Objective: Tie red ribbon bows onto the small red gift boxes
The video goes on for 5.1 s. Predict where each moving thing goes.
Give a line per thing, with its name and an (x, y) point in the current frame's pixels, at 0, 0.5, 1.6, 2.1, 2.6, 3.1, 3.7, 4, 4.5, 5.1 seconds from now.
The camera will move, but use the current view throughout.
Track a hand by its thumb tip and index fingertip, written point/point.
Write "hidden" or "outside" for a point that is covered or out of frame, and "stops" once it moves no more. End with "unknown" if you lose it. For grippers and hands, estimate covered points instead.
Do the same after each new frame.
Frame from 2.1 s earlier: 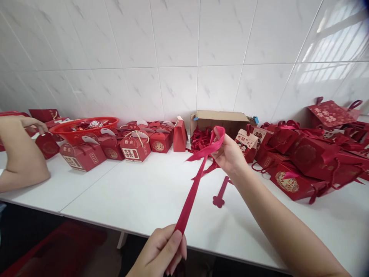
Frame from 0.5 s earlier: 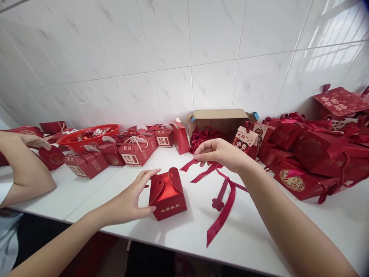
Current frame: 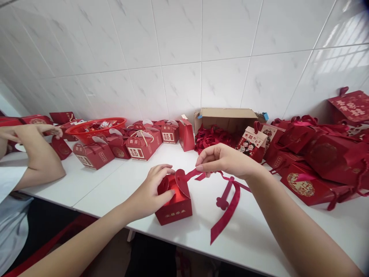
red satin ribbon: (234, 189) (231, 184) (214, 191) (207, 188) (221, 231) (221, 229) (176, 183) (184, 186) (189, 186) (185, 185)
small red gift box with petal flaps: (174, 200) (173, 200) (176, 200) (180, 199) (184, 207) (187, 208) stops
left hand: (173, 190)/(177, 176) (176, 177)/(180, 178) (169, 166)/(170, 171) (174, 188)/(177, 169) (160, 184)/(164, 170) (160, 185)/(164, 176) (140, 196)/(139, 199) (159, 179)/(164, 186) (163, 191)/(157, 197) (163, 193)/(163, 178)
right hand: (198, 171)/(197, 170) (197, 171)/(196, 169) (180, 170)/(178, 174) (218, 134)/(217, 149) (176, 182)/(176, 191) (174, 184)/(172, 193) (196, 169)/(194, 167) (199, 183)/(203, 181) (211, 179)/(218, 178) (214, 195)/(212, 200)

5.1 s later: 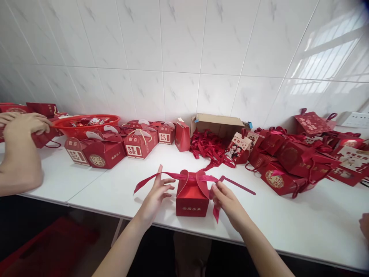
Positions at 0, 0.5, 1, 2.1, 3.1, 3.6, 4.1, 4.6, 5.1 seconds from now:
red satin ribbon: (187, 177) (187, 176) (194, 177) (201, 136) (198, 163) (193, 182) stops
left hand: (168, 184)/(167, 171) (152, 172)/(154, 176) (164, 140)/(164, 138) (200, 137)/(194, 123) (156, 158)/(160, 151) (171, 178)/(169, 180) (187, 179)/(177, 180) (188, 179)/(177, 180) (188, 181)/(176, 191)
right hand: (213, 185)/(210, 190) (227, 173)/(227, 177) (225, 140)/(221, 142) (205, 130)/(199, 141) (243, 159)/(236, 157) (222, 172)/(219, 173) (195, 185)/(211, 189) (194, 186)/(209, 189) (200, 179)/(213, 193)

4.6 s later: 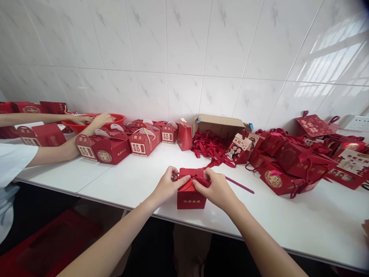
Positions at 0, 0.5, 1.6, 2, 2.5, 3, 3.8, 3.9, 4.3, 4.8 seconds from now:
red satin ribbon: (192, 178) (194, 178) (198, 180) (206, 174) (197, 171) stops
left hand: (188, 175)/(178, 176) (188, 176)/(177, 186) (185, 177)/(176, 172) (199, 172)/(194, 159) (190, 170)/(189, 159) (188, 175)/(177, 185) (192, 171)/(188, 174) stops
right hand: (195, 181)/(208, 184) (200, 175)/(211, 188) (212, 180)/(213, 187) (210, 171)/(205, 173) (197, 171)/(192, 175) (196, 171)/(194, 173) (197, 170)/(198, 174) (197, 170)/(200, 168) (196, 175)/(193, 175) (199, 175)/(194, 177)

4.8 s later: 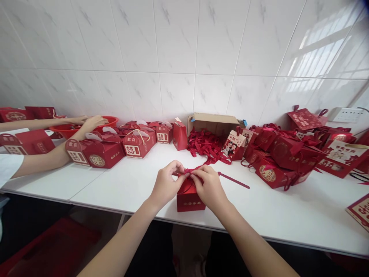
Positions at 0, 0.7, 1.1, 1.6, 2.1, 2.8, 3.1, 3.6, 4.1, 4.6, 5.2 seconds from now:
red satin ribbon: (190, 172) (187, 169) (184, 182) (185, 184) (183, 186) (181, 191) (182, 191) (185, 189) (189, 186) (187, 186) (185, 189)
small red gift box with petal flaps: (190, 195) (184, 196) (181, 199) (187, 200) stops
left hand: (186, 173)/(183, 174) (184, 177)/(186, 175) (178, 180)/(181, 178) (178, 181)/(180, 182) (178, 182)/(181, 185) (174, 184)/(183, 177) (180, 185)/(181, 187) (181, 178)/(179, 188) (190, 181)/(182, 188) (189, 184)/(179, 187) (189, 187)/(183, 191)
right hand: (194, 175)/(189, 177) (188, 173)/(183, 177) (191, 183)/(183, 177) (190, 166)/(191, 173) (190, 181)/(181, 183) (192, 195)/(176, 199) (192, 194)/(176, 200) (194, 190)/(179, 199) (198, 182)/(194, 186) (198, 183)/(191, 183) (203, 181)/(197, 184)

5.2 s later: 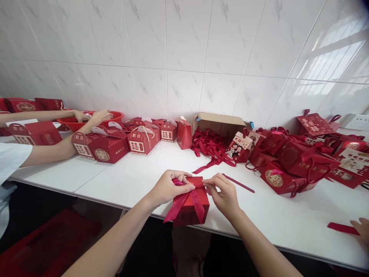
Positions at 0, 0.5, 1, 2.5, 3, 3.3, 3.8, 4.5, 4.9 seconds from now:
red satin ribbon: (189, 189) (185, 190) (259, 161) (266, 158) stops
small red gift box with petal flaps: (190, 203) (188, 206) (255, 166) (262, 165) stops
red gift box with rope handle: (168, 131) (168, 131) (168, 131) (168, 131) (168, 131) (169, 131) (166, 132) (162, 160) (184, 178)
left hand: (194, 187)/(188, 191) (190, 186)/(185, 185) (179, 192)/(175, 179) (171, 194)/(170, 186) (163, 135)/(163, 129) (168, 128)/(169, 119) (174, 122)/(173, 121) (167, 144)/(170, 146) (190, 161)/(196, 159)
right hand: (208, 182)/(202, 184) (199, 227)/(195, 182) (250, 164)/(265, 158) (201, 173)/(195, 171) (198, 174)/(193, 168) (196, 174)/(192, 168) (192, 172)/(190, 169) (196, 172)/(193, 169) (197, 166)/(195, 165)

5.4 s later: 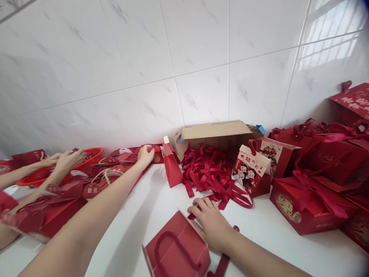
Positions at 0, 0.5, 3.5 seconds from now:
tall tapered red gift box: (172, 164) (173, 165) (347, 250)
left hand: (156, 146)/(154, 145) (172, 138)/(170, 137) (161, 147)/(154, 149)

